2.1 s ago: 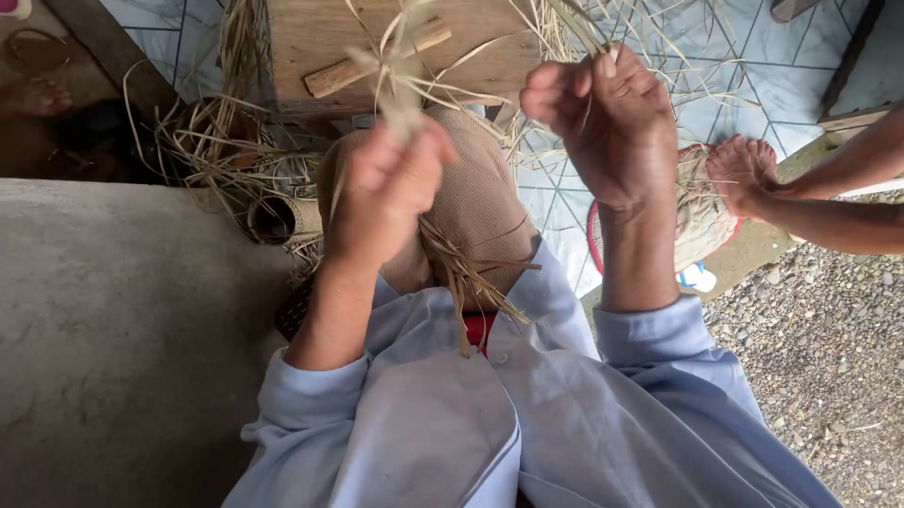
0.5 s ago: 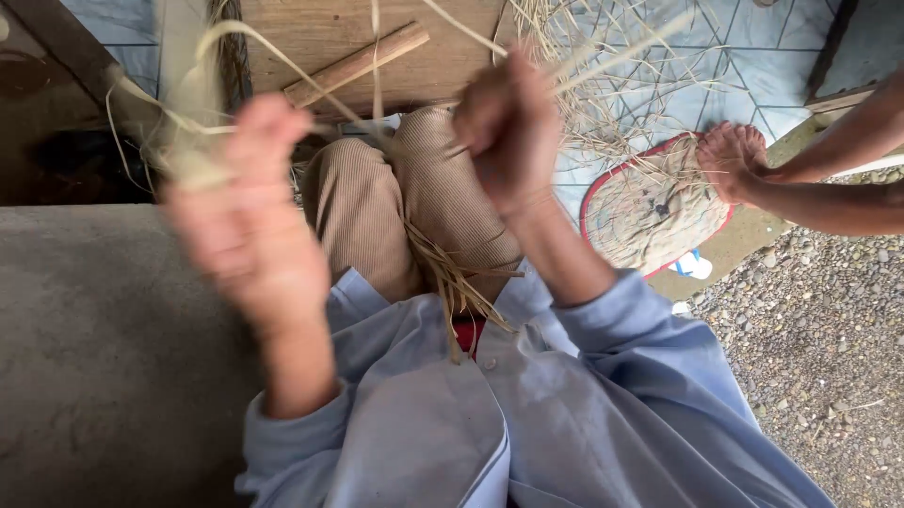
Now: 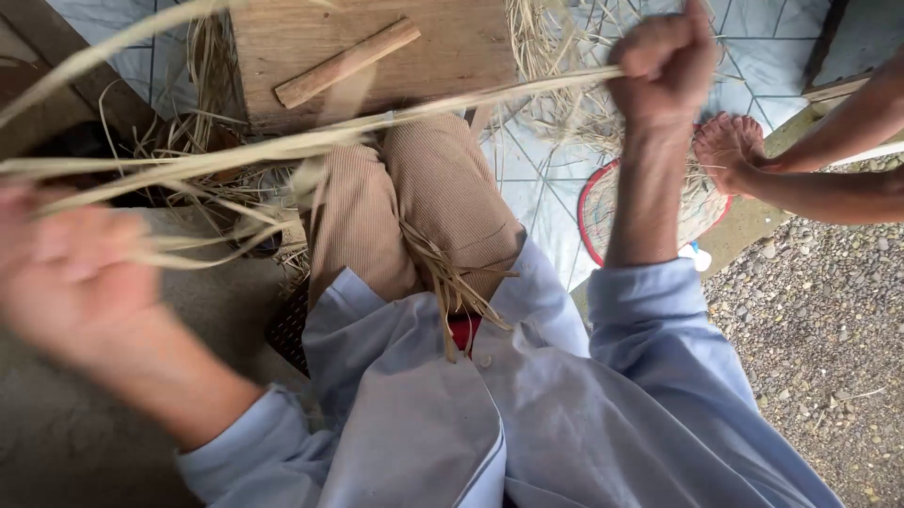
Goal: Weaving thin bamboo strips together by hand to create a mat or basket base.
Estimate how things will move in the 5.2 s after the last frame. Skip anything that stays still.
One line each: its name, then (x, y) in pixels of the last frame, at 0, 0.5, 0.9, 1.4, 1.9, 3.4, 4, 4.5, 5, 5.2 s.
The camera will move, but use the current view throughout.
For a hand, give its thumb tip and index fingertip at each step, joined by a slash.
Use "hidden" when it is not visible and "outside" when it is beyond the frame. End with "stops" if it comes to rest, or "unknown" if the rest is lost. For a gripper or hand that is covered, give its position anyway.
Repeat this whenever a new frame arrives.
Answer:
flat bamboo scraper stick: (347, 63) (347, 63) (347, 63) (347, 63) (347, 63) (436, 99) (387, 94) (292, 92) (397, 121) (464, 138)
bunch of thin bamboo strips: (339, 131) (365, 79) (365, 138) (367, 130) (368, 124) (316, 177) (308, 159) (353, 180) (375, 173) (343, 171)
left hand: (76, 182)/(84, 186) (350, 156)/(348, 123) (282, 155)/(277, 162) unknown
right hand: (688, 2)/(688, 52) (506, 71)/(487, 127) (587, 15)/(588, 67) (576, 57)/(561, 42) (368, 120)/(365, 141) (425, 186)/(444, 198) (401, 195)/(428, 219) (454, 255)/(471, 280) (470, 219)/(470, 240) (476, 207)/(491, 224)

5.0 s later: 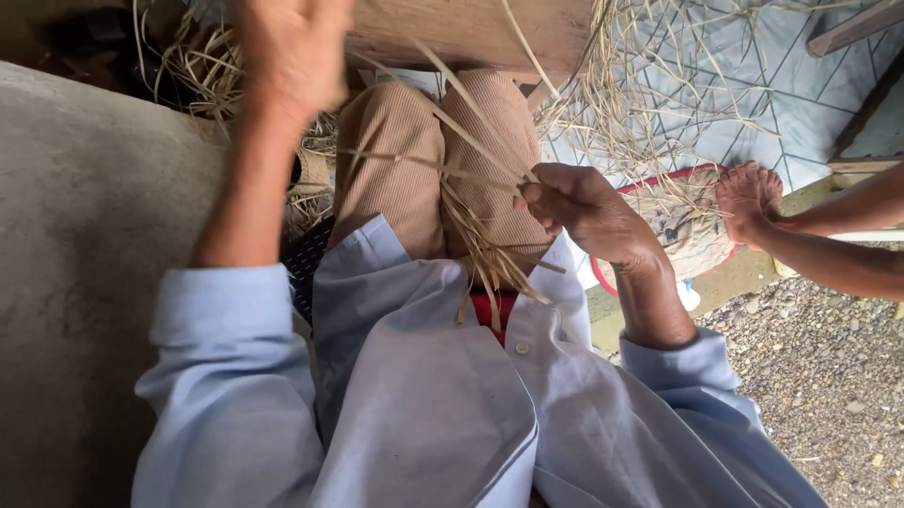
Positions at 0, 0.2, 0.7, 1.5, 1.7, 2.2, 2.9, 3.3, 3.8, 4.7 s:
flat bamboo scraper stick: (484, 70) (558, 101) (559, 86) (388, 41) (299, 31) (133, 227) (471, 74) (437, 29) (297, 2) (528, 96)
bunch of thin bamboo strips: (445, 120) (412, 110) (411, 107) (463, 158) (434, 155) (516, 72) (372, 90) (476, 112) (418, 146) (405, 101)
left hand: outside/(355, 45) (547, 140)/(506, 160) (551, 123)/(523, 144) (404, 72)/(387, 101) (324, 49)/(307, 70) (210, 153)/(244, 118) (511, 91)/(492, 119) (470, 28)/(468, 65) outside/(322, 22) (533, 124)/(510, 146)
right hand: (528, 191)/(520, 212) (530, 183)/(540, 203) (526, 169)/(538, 200) (573, 231)/(568, 253) (585, 250)/(576, 260) (544, 150)/(527, 167) (509, 147)/(514, 178) (498, 159)/(508, 199) (514, 260)/(543, 298) (513, 165)/(519, 188)

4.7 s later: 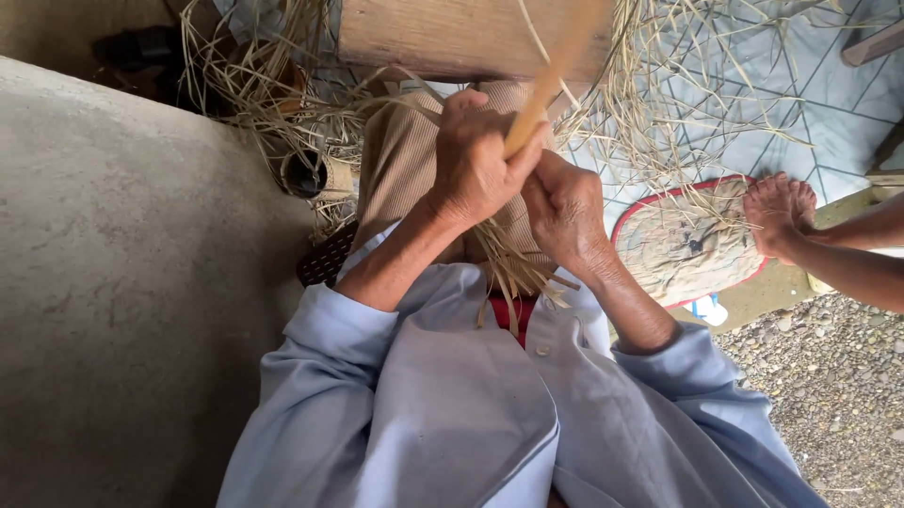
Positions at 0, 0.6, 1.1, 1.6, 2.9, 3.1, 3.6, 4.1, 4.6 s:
flat bamboo scraper stick: (540, 99) (371, 26) (290, 32) (363, 112) (319, 47) (371, 73) (577, 101) (435, 33) (348, 36)
bunch of thin bamboo strips: (421, 106) (455, 180) (510, 178) (522, 105) (438, 149) (478, 129) (449, 104) (486, 181) (501, 157)
left hand: (545, 127)/(522, 149) (392, 21)/(393, 59) (310, 33)/(313, 61) (473, 148)/(486, 161) outside/(298, 27) (435, 15)/outside (589, 125)/(550, 153) (451, 18)/(439, 60) (368, 19)/(365, 50)
right hand: (526, 168)/(531, 190) (539, 315)/(558, 328) (754, 311)/(725, 327) (568, 151)/(547, 163) (563, 258)/(573, 286) (546, 203)/(551, 227) (557, 168)/(569, 200) (540, 296)/(551, 316) (832, 270)/(832, 229)

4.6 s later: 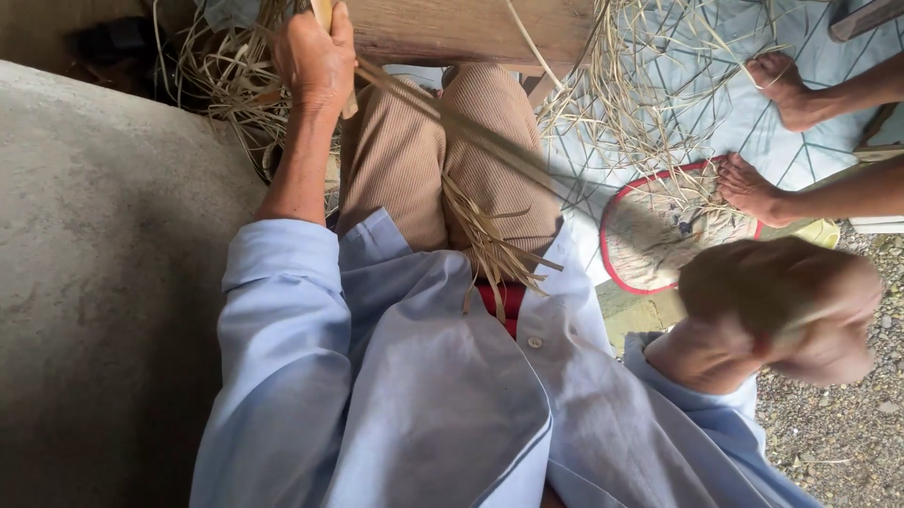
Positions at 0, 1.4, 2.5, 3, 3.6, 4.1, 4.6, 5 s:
flat bamboo scraper stick: (325, 20) (439, 67) (587, 117) (431, 74) (311, 71) (385, 156) (271, 142) (135, 95)
bunch of thin bamboo strips: (487, 141) (465, 157) (425, 144) (466, 171) (464, 157) (439, 168) (393, 164) (359, 137)
left hand: (345, 1)/(344, 34) (450, 87)/(424, 116) (554, 164)/(522, 178) (440, 94)/(423, 125) (382, 109)/(381, 154) (478, 188)/(464, 197) (371, 132)/(365, 140) (238, 64)/(226, 63)
right hand: (822, 245)/(822, 204) (519, 201)/(516, 228) (517, 198)/(526, 217) (540, 220)/(537, 240) (527, 216)/(521, 232) (483, 207)/(481, 231) (502, 234)/(502, 254) (532, 233)/(522, 243)

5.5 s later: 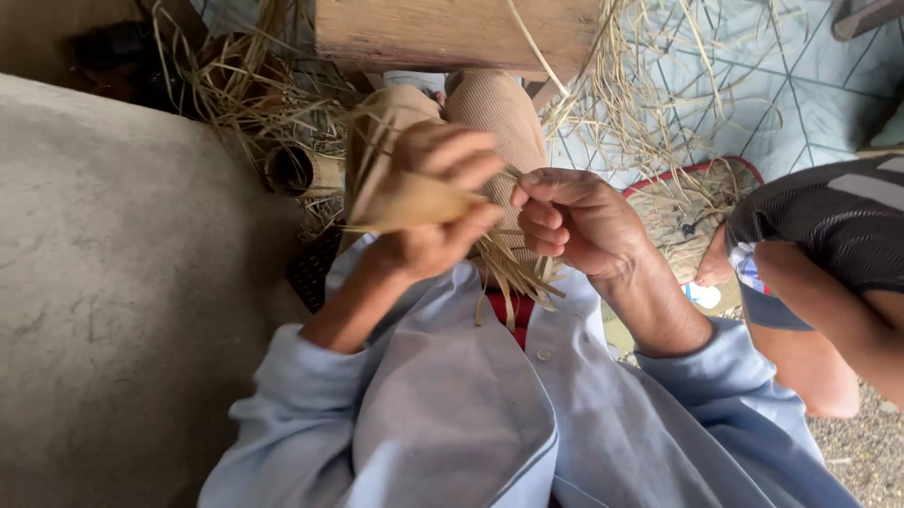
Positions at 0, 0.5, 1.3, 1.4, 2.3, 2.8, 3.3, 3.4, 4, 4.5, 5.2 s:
flat bamboo scraper stick: (417, 205) (415, 60) (295, 53) (410, 86) (353, 37) (407, 116) (519, 216) (512, 176) (256, 41) (600, 142) (352, 51)
bunch of thin bamboo strips: (501, 172) (480, 136) (433, 154) (465, 186) (466, 172) (505, 146) (424, 116) (421, 120) (416, 155) (444, 149) (480, 178)
left hand: (481, 196)/(492, 165) (450, 57)/(450, 74) (332, 32)/(349, 61) (446, 114)/(421, 141) (370, 52)/(355, 83) (476, 150)/(475, 136) (562, 161)/(558, 148) (542, 139)/(505, 158) (281, 27)/(295, 71) (579, 188)/(547, 202) (370, 65)/(355, 98)
right hand: (529, 189)/(520, 201) (514, 168)/(508, 187) (515, 219)/(524, 240) (511, 221)/(529, 241) (629, 267)/(624, 276) (567, 185)/(555, 197) (555, 167)/(562, 179) (544, 166)/(559, 183) (542, 245)/(537, 260) (547, 216)/(563, 239) (662, 277)/(657, 271)

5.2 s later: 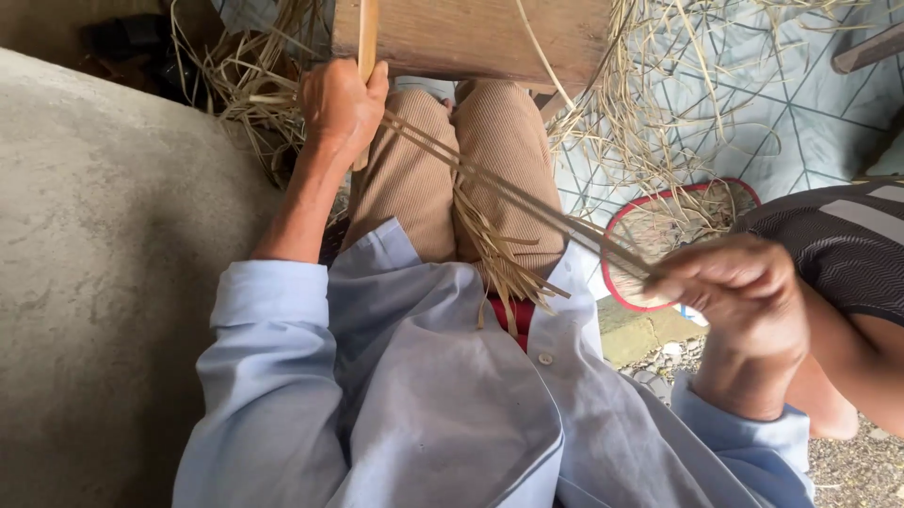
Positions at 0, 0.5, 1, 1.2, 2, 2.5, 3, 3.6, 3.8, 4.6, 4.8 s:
flat bamboo scraper stick: (367, 49) (536, 103) (490, 86) (438, 78) (503, 111) (497, 101) (301, 59) (527, 206) (501, 135) (525, 119) (530, 115)
bunch of thin bamboo strips: (487, 179) (406, 136) (484, 181) (464, 176) (490, 195) (490, 181) (433, 168) (414, 124) (412, 110) (416, 131) (411, 120)
left hand: (384, 64)/(367, 95) (526, 149)/(500, 166) (490, 142)/(470, 161) (444, 114)/(421, 143) (506, 143)/(466, 178) (492, 132)/(475, 157) (321, 64)/(302, 93) (568, 192)/(565, 184) (522, 117)/(512, 135) outside/(281, 5) (534, 166)/(491, 197)
right hand: (663, 284)/(658, 278) (490, 189)/(498, 194) (510, 198)/(510, 226) (533, 223)/(531, 248) (519, 215)/(531, 237) (531, 211)/(529, 234) (576, 245)/(581, 267) (559, 172)/(562, 194) (545, 174)/(540, 193) (543, 230)/(541, 245) (524, 213)/(556, 239)

